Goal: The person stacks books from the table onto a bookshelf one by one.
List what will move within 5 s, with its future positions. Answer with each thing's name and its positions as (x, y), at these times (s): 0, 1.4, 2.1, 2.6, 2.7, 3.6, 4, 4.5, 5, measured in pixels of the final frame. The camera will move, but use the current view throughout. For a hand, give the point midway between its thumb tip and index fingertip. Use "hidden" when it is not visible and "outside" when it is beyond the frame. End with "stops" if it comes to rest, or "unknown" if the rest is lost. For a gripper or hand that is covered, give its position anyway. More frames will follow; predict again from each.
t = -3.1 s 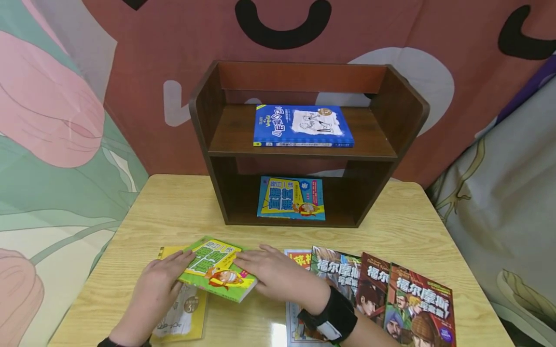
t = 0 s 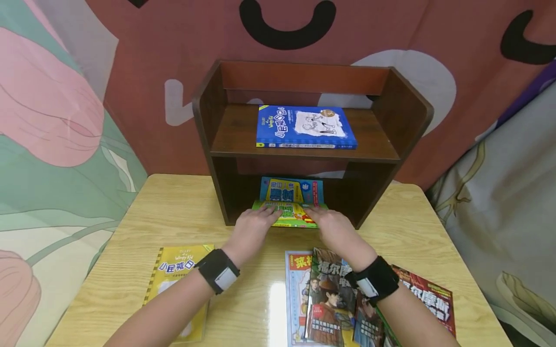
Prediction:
green book: (290, 214) (292, 208) (291, 209) (291, 202) stops
right hand: (315, 217) (309, 219) (306, 221) (305, 214) (305, 213) (305, 211) (305, 211) (303, 213) (277, 234)

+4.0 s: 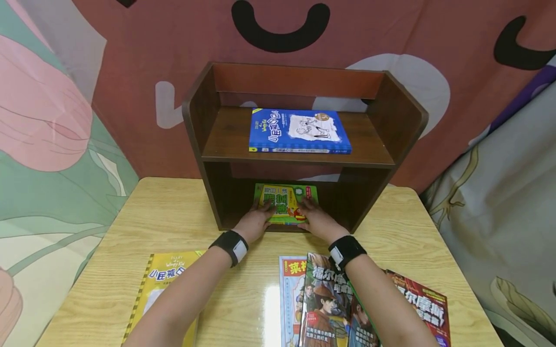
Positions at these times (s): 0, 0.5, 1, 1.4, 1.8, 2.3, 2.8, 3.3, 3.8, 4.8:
yellow diary book: (165, 299) (165, 299) (165, 299) (165, 299) (165, 299) (165, 299) (169, 300) (169, 301) (173, 299) (211, 301)
left hand: (276, 216) (277, 217) (271, 241) (231, 258) (180, 269) (171, 274) (171, 274) (171, 274) (172, 274) (191, 285)
right hand: (300, 215) (298, 217) (271, 239) (253, 263) (224, 298) (189, 330) (173, 346) (170, 342) (180, 334) (234, 304)

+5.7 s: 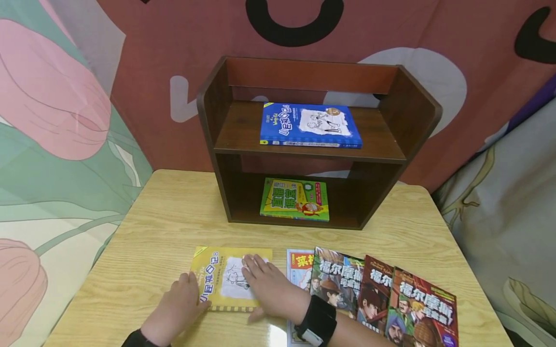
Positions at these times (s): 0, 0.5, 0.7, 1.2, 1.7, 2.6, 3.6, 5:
yellow diary book: (230, 279) (230, 278) (230, 278) (228, 272) (231, 268) (248, 255) (290, 208) (295, 199)
left hand: (202, 291) (224, 296) (223, 296) (220, 283) (223, 280) (236, 263) (279, 213) (289, 211)
right hand: (245, 296) (247, 294) (247, 294) (248, 286) (254, 275) (278, 257) (313, 214) (316, 207)

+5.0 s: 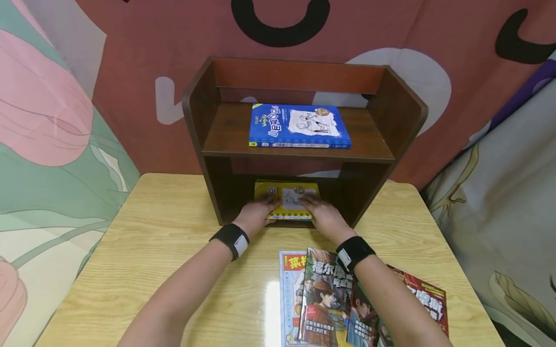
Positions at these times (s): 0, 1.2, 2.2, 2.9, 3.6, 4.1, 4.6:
left hand: (281, 212) (272, 208) (271, 207) (272, 206) (273, 207) (284, 234) (295, 282)
right hand: (307, 208) (304, 208) (303, 207) (303, 206) (304, 207) (306, 230) (306, 276)

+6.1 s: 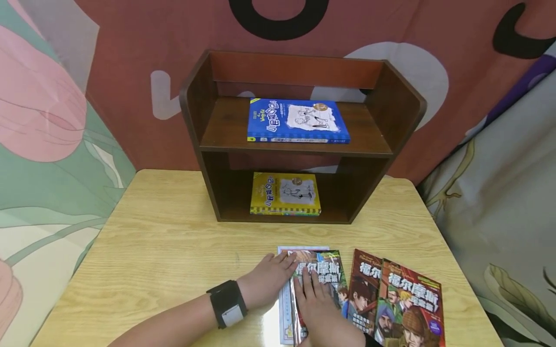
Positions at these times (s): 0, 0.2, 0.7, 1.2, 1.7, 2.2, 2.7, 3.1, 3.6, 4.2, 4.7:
green Sherlock Holmes comic book: (320, 296) (317, 296) (315, 295) (308, 296) (303, 291) (289, 273) (280, 266) (285, 263) (282, 262) (285, 243) (302, 201)
left hand: (291, 273) (290, 274) (287, 273) (289, 270) (284, 269) (269, 268) (264, 268) (266, 267) (264, 264) (268, 245) (283, 210)
right hand: (295, 314) (296, 318) (292, 313) (294, 317) (297, 319) (306, 295) (310, 273) (309, 265) (311, 268) (319, 243) (342, 209)

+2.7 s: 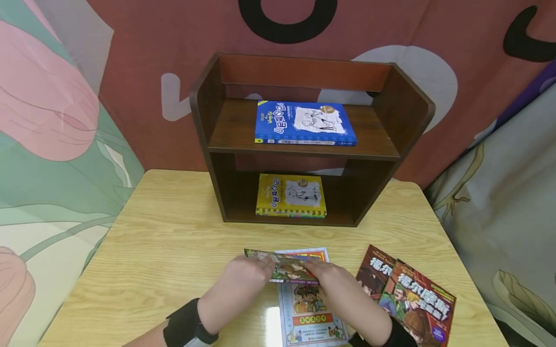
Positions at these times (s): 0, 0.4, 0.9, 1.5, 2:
green Sherlock Holmes comic book: (285, 267) (290, 265) (287, 263) (290, 244) (308, 202)
left hand: (270, 269) (271, 268) (269, 265) (274, 246) (289, 211)
right hand: (315, 275) (314, 267) (316, 270) (325, 245) (349, 211)

